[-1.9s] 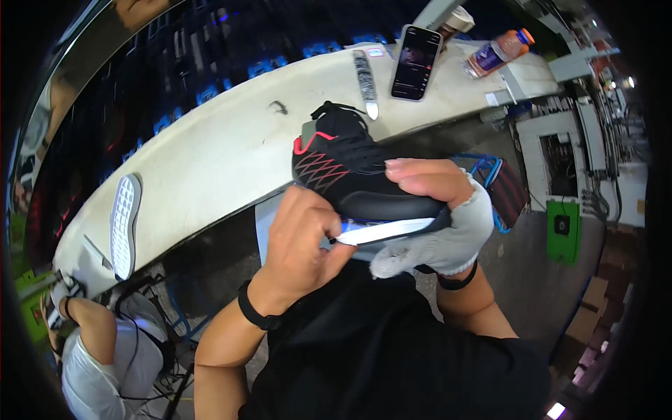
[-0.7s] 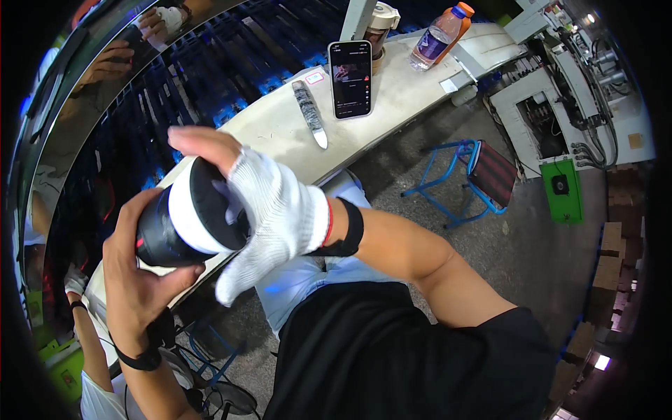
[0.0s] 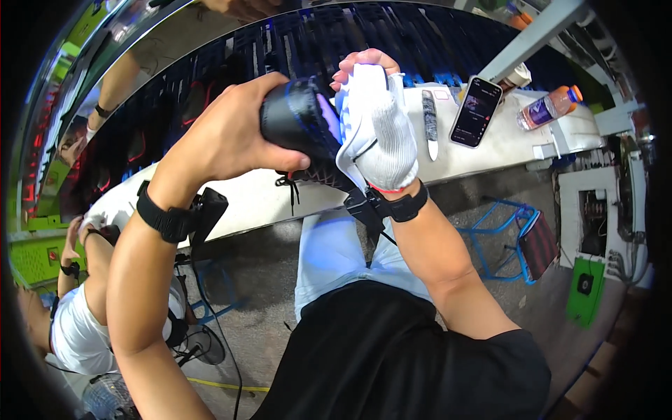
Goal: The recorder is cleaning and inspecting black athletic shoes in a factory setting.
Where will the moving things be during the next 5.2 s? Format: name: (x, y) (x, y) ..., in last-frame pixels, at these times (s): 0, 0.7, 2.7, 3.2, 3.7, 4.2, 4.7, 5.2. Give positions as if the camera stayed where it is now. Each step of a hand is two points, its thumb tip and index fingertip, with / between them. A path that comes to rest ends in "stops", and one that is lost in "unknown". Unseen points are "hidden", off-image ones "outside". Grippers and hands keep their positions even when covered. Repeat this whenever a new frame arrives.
black athletic shoe with white sole: (313, 131) (414, 141) (302, 240) (303, 247) (456, 211) (457, 199) hidden hidden
left hand: (300, 159)/(291, 94) (370, 170)/(370, 108) (300, 287)/(273, 234) (315, 293)/(293, 250) (326, 198)/(305, 151) (268, 166)/(253, 146) (279, 174)/(260, 154) (278, 169)/(260, 148)
right hand: (359, 86)/(359, 59) (443, 117)/(441, 92) (326, 265)/(337, 258) (331, 233)/(326, 183) (464, 283)/(494, 187) (506, 252)/(517, 191) unknown

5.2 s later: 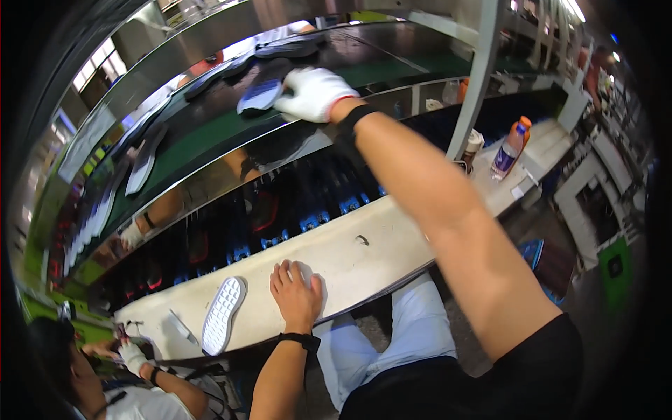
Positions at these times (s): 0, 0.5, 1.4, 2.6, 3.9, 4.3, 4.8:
black shoe upper with red trim: (262, 208) hidden hidden (406, 262) (390, 280) (373, 287) (338, 304)
white and black shoe sole: (262, 92) hidden hidden (454, 263) (399, 321) (348, 333) (341, 335)
left hand: (312, 279)/(294, 264) (257, 213)/(248, 196) (336, 282)/(340, 259) (364, 304)/(347, 277) (395, 328)/(360, 333) (382, 349)/(326, 300) (328, 353)/(300, 326)
right hand: (277, 97)/(287, 84) (249, 112)/(258, 104) (256, 102)/(259, 89) (459, 280)/(455, 257) (403, 323)/(425, 302) (360, 334)/(378, 318) (373, 322)/(379, 304)

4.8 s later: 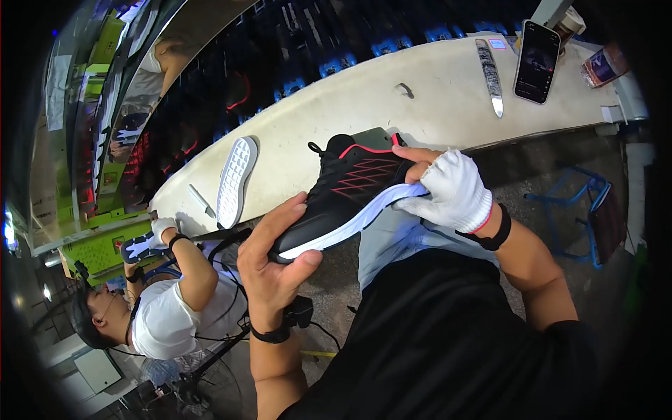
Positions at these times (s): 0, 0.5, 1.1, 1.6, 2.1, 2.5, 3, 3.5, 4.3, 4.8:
black shoe upper with red trim: (344, 189) (356, 191) (365, 198) (460, 172) (466, 176) (344, 180) (335, 117) (411, 112) (505, 185) (397, 181)
white and black shoe sole: (357, 220) (365, 228) (373, 228) (486, 220) (476, 229) (396, 192) (403, 83) (449, 93) (525, 186) (410, 245)
left hand: (328, 252)/(300, 207) (366, 243)/(317, 191) (354, 260)/(327, 199) (469, 211)/(440, 200) (448, 212)/(423, 189) (350, 217)/(319, 155) (351, 148)/(315, 81) (408, 146)/(379, 82) (461, 188)/(467, 145) (412, 303)/(401, 181)
right hand: (405, 206)/(417, 184) (394, 220)/(401, 200) (417, 207)/(423, 180) (475, 267)/(508, 168) (483, 254)/(512, 200) (464, 115)/(441, 90) (419, 43)/(395, 13) (471, 86)/(426, 32) (539, 178)/(530, 145) (422, 198)/(444, 179)

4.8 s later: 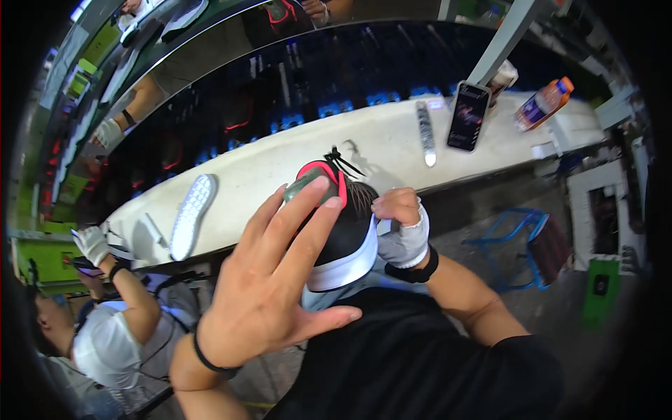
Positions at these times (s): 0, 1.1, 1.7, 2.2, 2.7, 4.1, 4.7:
black shoe upper with red trim: (334, 215) (291, 240) (297, 242) hidden hidden hidden hidden
white and black shoe sole: (346, 268) (312, 303) (310, 273) hidden hidden hidden hidden
black shoe upper with red trim: (238, 112) (238, 112) (238, 112) (238, 112) (238, 112) (281, 77) (321, 194)
left hand: (352, 313)/(337, 204) (317, 301)/(306, 250) (308, 294)/(275, 260) unknown
right hand: (356, 235)/(375, 216) (309, 292)/(315, 182) (355, 157)/(334, 175) (358, 170)/(368, 171) (361, 175)/(371, 175) (350, 174)/(361, 172) (267, 24)/outside

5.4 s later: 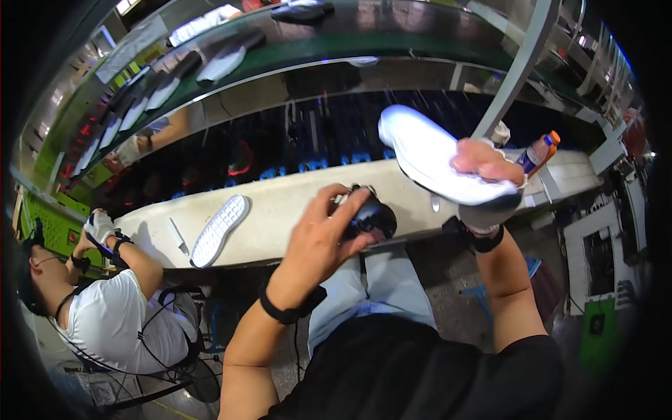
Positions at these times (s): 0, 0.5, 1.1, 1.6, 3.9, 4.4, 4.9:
black shoe upper with red trim: (368, 215) (375, 222) (372, 234) (346, 242) (394, 233) (402, 235) (353, 236)
white and black shoe sole: (441, 160) (391, 249) (384, 256) (369, 256) (420, 249) (406, 250) (378, 248)
left hand: (365, 238)/(365, 191) (372, 270)/(359, 257) (379, 280)/(352, 269) (343, 284)/(321, 229) (391, 277)/(368, 273) (405, 272)/(385, 256) (328, 254)/(327, 215)
right hand: (459, 193)/(484, 156) (407, 267)/(404, 248) (390, 283)/(411, 262) (347, 274)/(391, 270) (400, 282)/(419, 231) (417, 282)/(430, 239) (435, 193)/(411, 199)

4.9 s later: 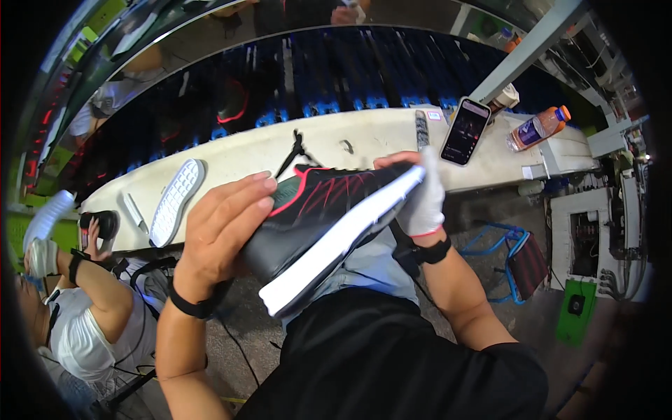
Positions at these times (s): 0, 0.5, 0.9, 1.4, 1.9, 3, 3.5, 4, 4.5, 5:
black shoe upper with red trim: (315, 215) (303, 156) (321, 152) (427, 189) (382, 220) (289, 232) (400, 217) (483, 146) outside hidden
white and black shoe sole: (346, 241) (364, 136) (356, 133) (452, 186) (409, 250) (306, 277) (396, 281) (464, 212) outside hidden
black shoe upper with red trim: (232, 102) (232, 102) (232, 102) (232, 102) (232, 102) (232, 102) (232, 102) (268, 105) (292, 160) (335, 167)
left hand: (282, 241)/(276, 194) (306, 188)/(287, 123) (322, 172)/(302, 112) (387, 216)/(396, 169) (340, 239)/(380, 187) (298, 286)/(284, 235) (297, 131)/(263, 87) (257, 108)/(250, 115) (269, 178)/(256, 152) (336, 184)/(341, 142)
right hand: (426, 159)/(394, 162) (377, 126)/(363, 87) (353, 118)/(348, 82) (458, 181)/(449, 143) (407, 256)/(434, 223) (314, 214)/(312, 183) (391, 314)/(448, 219) (493, 212)/(525, 124) unknown

